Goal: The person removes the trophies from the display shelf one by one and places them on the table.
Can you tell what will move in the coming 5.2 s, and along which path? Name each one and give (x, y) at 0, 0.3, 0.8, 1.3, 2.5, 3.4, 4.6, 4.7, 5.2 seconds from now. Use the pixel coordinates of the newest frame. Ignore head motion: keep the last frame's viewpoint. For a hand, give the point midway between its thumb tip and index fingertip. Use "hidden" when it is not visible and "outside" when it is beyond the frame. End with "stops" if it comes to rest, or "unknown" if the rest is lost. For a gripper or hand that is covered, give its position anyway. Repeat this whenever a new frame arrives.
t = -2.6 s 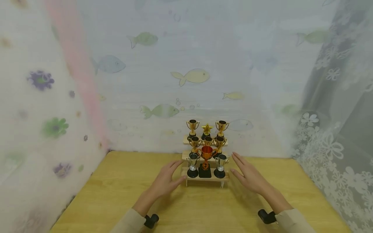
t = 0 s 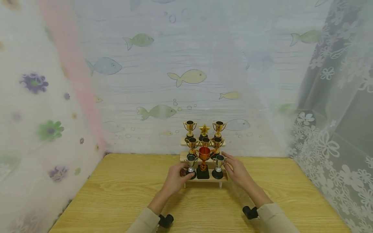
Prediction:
small silver trophy cup: (191, 166) (190, 166) (186, 166) (181, 167) (169, 167) (163, 164) (154, 163) stops
left hand: (192, 171) (191, 171) (188, 171) (183, 172) (170, 171) (164, 167) (153, 166) stops

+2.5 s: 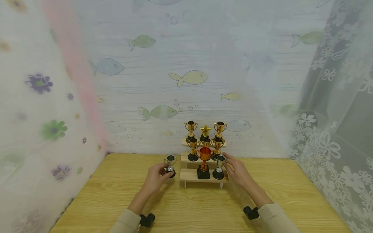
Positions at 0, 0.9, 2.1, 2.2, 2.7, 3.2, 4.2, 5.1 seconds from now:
small silver trophy cup: (170, 166) (164, 164) (155, 162) stops
left hand: (171, 171) (165, 167) (155, 165) (154, 166) (155, 166) (154, 167) (149, 172) (169, 172)

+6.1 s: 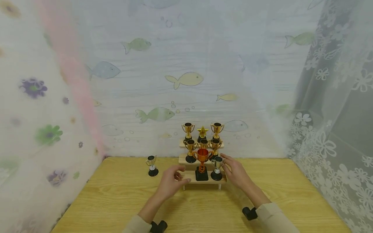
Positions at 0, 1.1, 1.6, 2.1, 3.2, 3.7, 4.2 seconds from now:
red-bronze trophy cup with square base: (202, 165) (202, 165) (202, 165) (202, 165) (202, 165) (199, 165) (192, 166)
left hand: (188, 173) (199, 172) (200, 171) (201, 171) (200, 171) (198, 172) (192, 173)

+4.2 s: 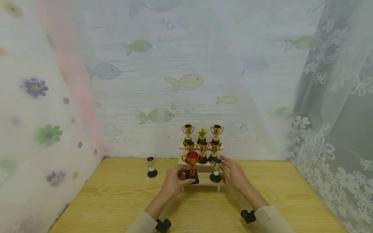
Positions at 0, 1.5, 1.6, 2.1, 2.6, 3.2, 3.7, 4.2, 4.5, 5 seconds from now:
red-bronze trophy cup with square base: (192, 168) (174, 167) (173, 167) (168, 165) stops
left hand: (192, 174) (174, 176) (172, 175) (168, 173) (168, 170) (170, 170) (169, 171) (167, 172) stops

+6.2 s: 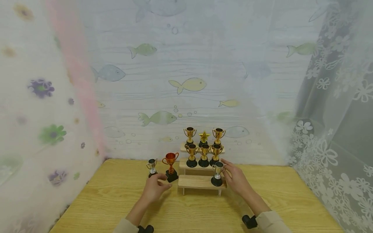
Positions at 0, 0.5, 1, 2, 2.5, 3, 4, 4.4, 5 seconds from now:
small silver trophy cup: (218, 174) (218, 174) (218, 174) (218, 174) (218, 174) (218, 174) (218, 174) (215, 174) (208, 174)
left hand: (168, 182) (176, 178) (188, 177) (208, 179) (214, 178) (216, 178) (218, 178) (216, 178) (208, 179)

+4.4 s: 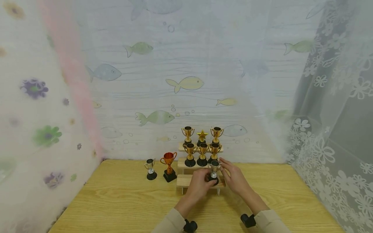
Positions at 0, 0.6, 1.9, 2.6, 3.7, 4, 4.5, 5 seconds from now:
small silver trophy cup: (214, 173) (207, 173) (195, 173) (184, 172) (170, 173) (168, 173) (166, 175) (163, 175)
left hand: (215, 177) (207, 178) (195, 178) (185, 178) (171, 178) (169, 179) (167, 180) (164, 181)

